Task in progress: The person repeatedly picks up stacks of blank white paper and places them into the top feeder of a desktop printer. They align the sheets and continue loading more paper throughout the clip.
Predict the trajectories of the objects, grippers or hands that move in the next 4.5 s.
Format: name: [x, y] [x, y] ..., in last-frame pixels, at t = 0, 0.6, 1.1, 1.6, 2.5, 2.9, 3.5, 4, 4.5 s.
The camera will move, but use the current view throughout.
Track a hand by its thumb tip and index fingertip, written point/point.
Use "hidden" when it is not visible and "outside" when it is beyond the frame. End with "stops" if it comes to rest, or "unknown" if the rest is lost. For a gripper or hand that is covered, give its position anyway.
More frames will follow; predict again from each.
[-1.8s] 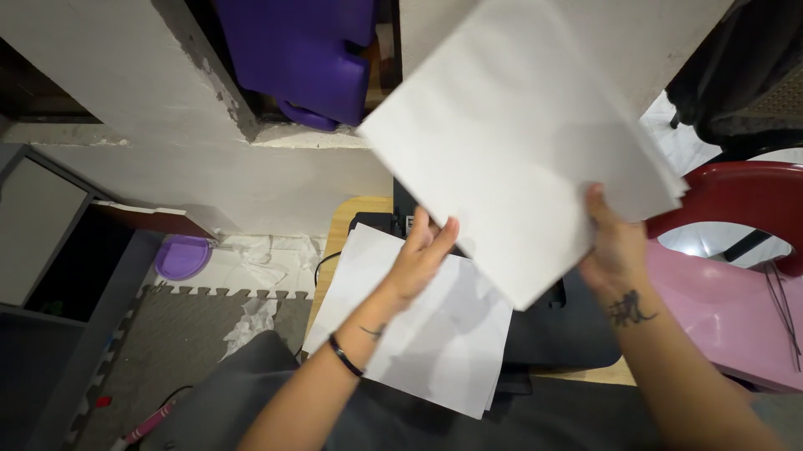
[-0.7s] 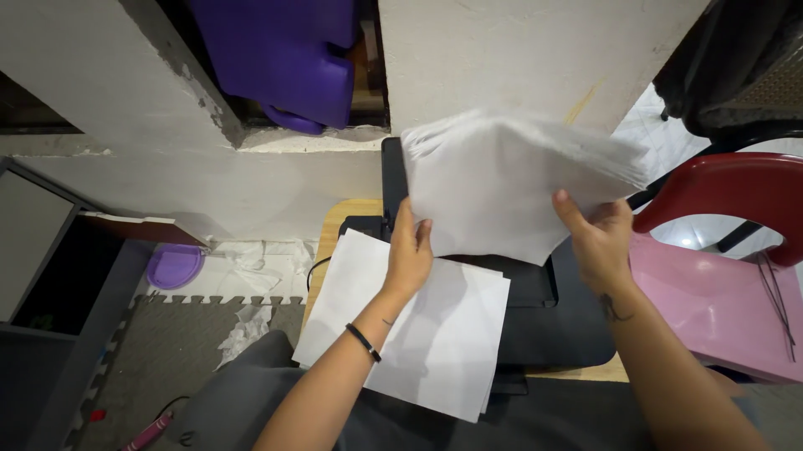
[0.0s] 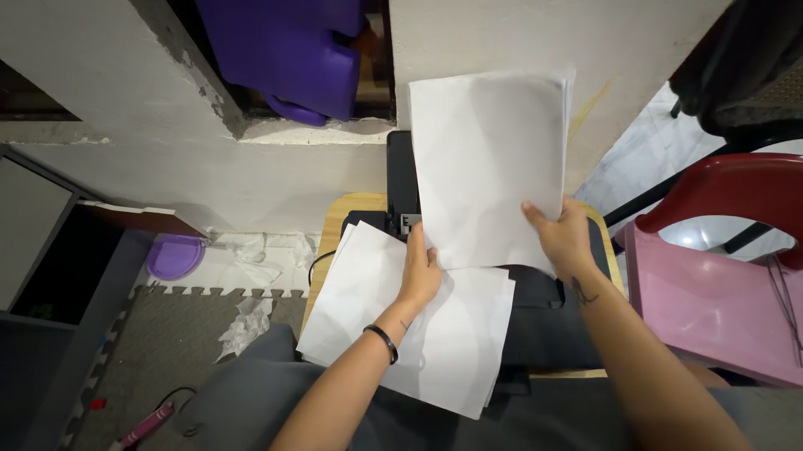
stack of white paper: [492, 172] [483, 133] [485, 141] [487, 147] [470, 158] stops
white paper sheet: [420, 328] [420, 328] [420, 328] [420, 328] [420, 328] [420, 328] [410, 317] [406, 318] [431, 217]
left hand: [432, 251]/[426, 217] [408, 199]/[401, 173] [412, 211]/[410, 200] [402, 222]/[414, 209] [403, 202]/[392, 168] [402, 205]/[397, 172] [367, 257]/[351, 225] [363, 253]/[351, 233] [381, 227]/[359, 209]
right hand: [522, 204]/[527, 196] [512, 173]/[515, 167] [506, 185]/[514, 172] [515, 210]/[523, 201] [533, 197]/[530, 195] [525, 201]/[530, 209] [461, 286]/[469, 266] [448, 274]/[455, 263] [494, 210]/[493, 210]

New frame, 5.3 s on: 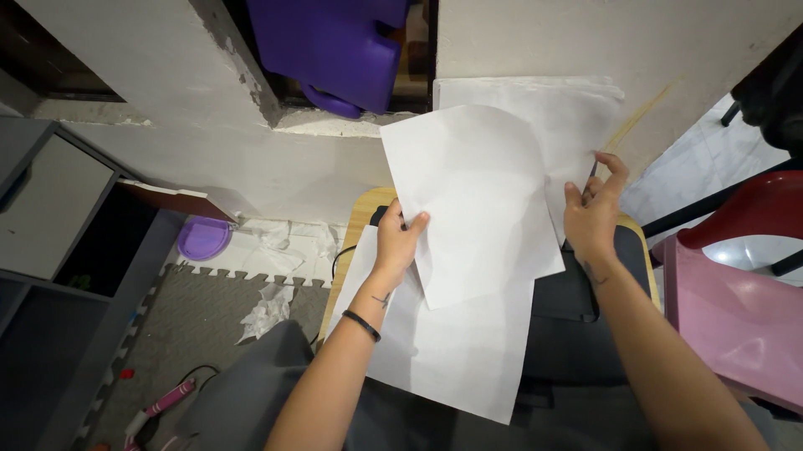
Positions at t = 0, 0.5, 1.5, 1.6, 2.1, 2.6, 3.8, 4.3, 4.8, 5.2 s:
stack of white paper: [552, 138] [585, 179] [559, 215] [563, 219] [591, 220] [572, 237] [544, 194] [550, 147] [529, 140] [539, 146]
white paper sheet: [474, 203] [516, 179] hidden hidden hidden hidden hidden hidden hidden hidden
left hand: [428, 214]/[423, 202] [451, 171]/[451, 168] [467, 221]/[453, 187] [474, 227]/[459, 191] [490, 212]/[469, 163] [491, 209]/[526, 183] [459, 216]/[442, 194] [453, 228]/[448, 196] [446, 213]/[456, 202] [434, 212]/[441, 204]
right hand: [569, 191]/[598, 159] [637, 192]/[663, 156] [640, 205]/[636, 184] [655, 211]/[656, 176] [694, 207]/[771, 153] [641, 227]/[650, 176] [576, 220]/[581, 199] [589, 201]/[602, 180] [574, 178]/[587, 156] [566, 208]/[583, 185]

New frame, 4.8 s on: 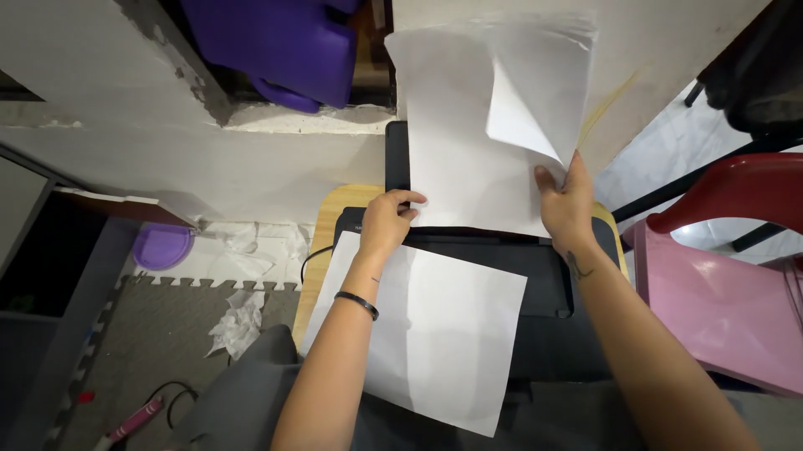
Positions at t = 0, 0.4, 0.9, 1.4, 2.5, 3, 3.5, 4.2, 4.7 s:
stack of white paper: [492, 132] [504, 137] [491, 146] [481, 137] [475, 148] [479, 145] [478, 139] [470, 159] [479, 156]
left hand: [413, 211]/[422, 198] [401, 210]/[407, 201] [398, 222]/[422, 172] [397, 222]/[410, 165] [398, 223]/[417, 173] [442, 232]/[422, 182] [458, 227]/[418, 178] [402, 208]/[409, 205] [384, 256]/[370, 211]
right hand: [539, 169]/[552, 145] [535, 198]/[550, 174] [578, 160]/[546, 187] [515, 201]/[521, 186] [515, 229]/[534, 150] [503, 240]/[513, 164] [491, 227]/[519, 160] [530, 221]/[536, 211] [537, 220]/[547, 149]

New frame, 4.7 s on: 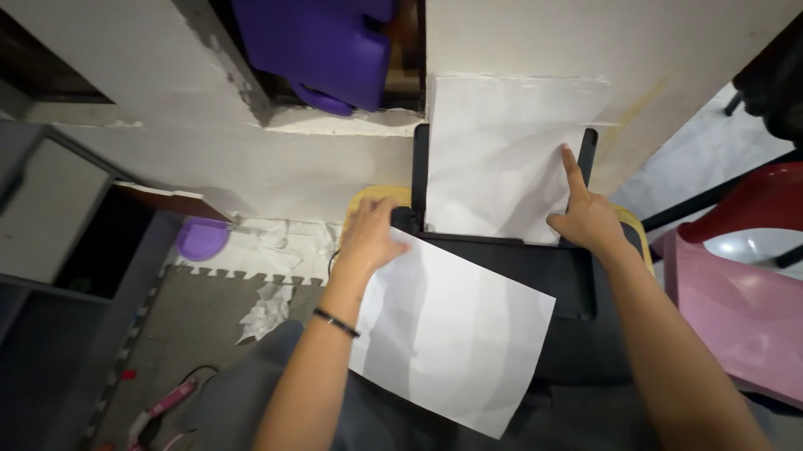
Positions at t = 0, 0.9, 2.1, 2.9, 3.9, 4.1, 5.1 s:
stack of white paper: [504, 159] [504, 159] [517, 193] [524, 249] [525, 251] [533, 244] [525, 229]
white paper sheet: [445, 326] [483, 275] hidden hidden hidden hidden hidden
left hand: [405, 250]/[392, 206] [414, 219]/[391, 179] [418, 169]/[406, 147] [431, 217]/[430, 191] [426, 221]/[413, 196] [425, 219]/[412, 193] [429, 233]/[414, 210]
right hand: [559, 220]/[571, 148] [509, 212]/[519, 215] [604, 189]/[674, 147] [585, 239]/[626, 211] [613, 225]/[627, 202] [627, 223]/[647, 198] [594, 235]/[607, 206]

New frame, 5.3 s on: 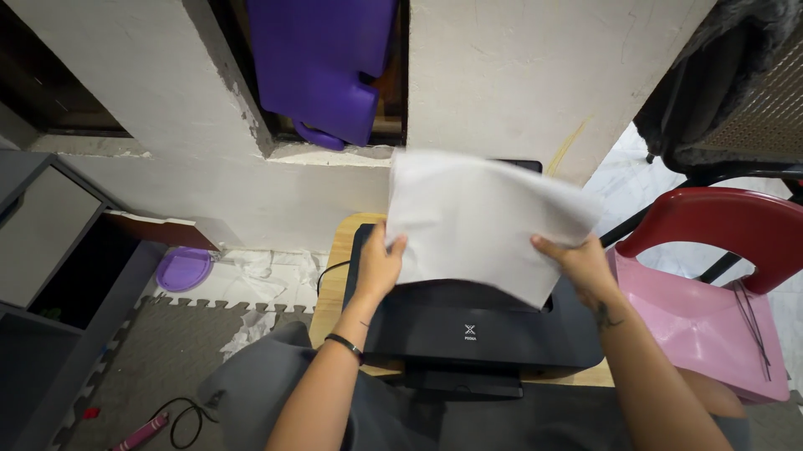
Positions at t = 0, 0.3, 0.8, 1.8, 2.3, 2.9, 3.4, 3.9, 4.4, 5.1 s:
stack of white paper: [483, 225] [484, 187] [474, 154] [500, 209] [502, 179] [488, 164] [482, 171] [479, 175] [466, 175] [477, 181]
left hand: [405, 233]/[395, 217] [393, 191]/[391, 174] [411, 138]/[416, 115] [425, 208]/[416, 190] [446, 240]/[419, 215] [426, 190]/[428, 189] [420, 232]/[413, 223] [410, 242]/[408, 230] [410, 232]/[401, 220] [413, 227]/[408, 223]
right hand: [535, 239]/[546, 221] [552, 200]/[566, 173] [554, 169]/[570, 115] [543, 200]/[550, 179] [549, 166]/[555, 158] [530, 145]/[533, 139] [517, 150]/[521, 145] [512, 155]/[516, 151] [512, 246]/[512, 224] [515, 236]/[520, 232]

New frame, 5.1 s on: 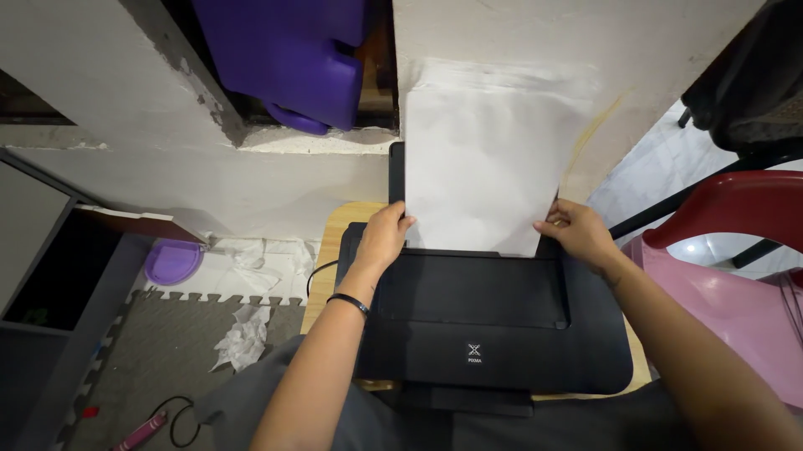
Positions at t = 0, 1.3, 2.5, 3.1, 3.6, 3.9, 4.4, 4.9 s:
stack of white paper: [487, 160] [482, 173] [480, 159] [479, 162] [481, 176] [480, 162] [460, 124] [490, 168]
left hand: [411, 217]/[406, 212] [439, 176]/[425, 139] [408, 209]/[405, 206] [389, 221]/[396, 201] [404, 254]/[409, 239] [423, 269]/[425, 250] [408, 224]/[371, 186] [428, 209]/[421, 192]
right hand: [532, 223]/[538, 217] [540, 164]/[570, 83] [532, 214]/[538, 216] [530, 236]/[543, 221] [577, 219]/[578, 211] [531, 208]/[542, 194] [541, 188]/[547, 169] [565, 223]/[569, 190]

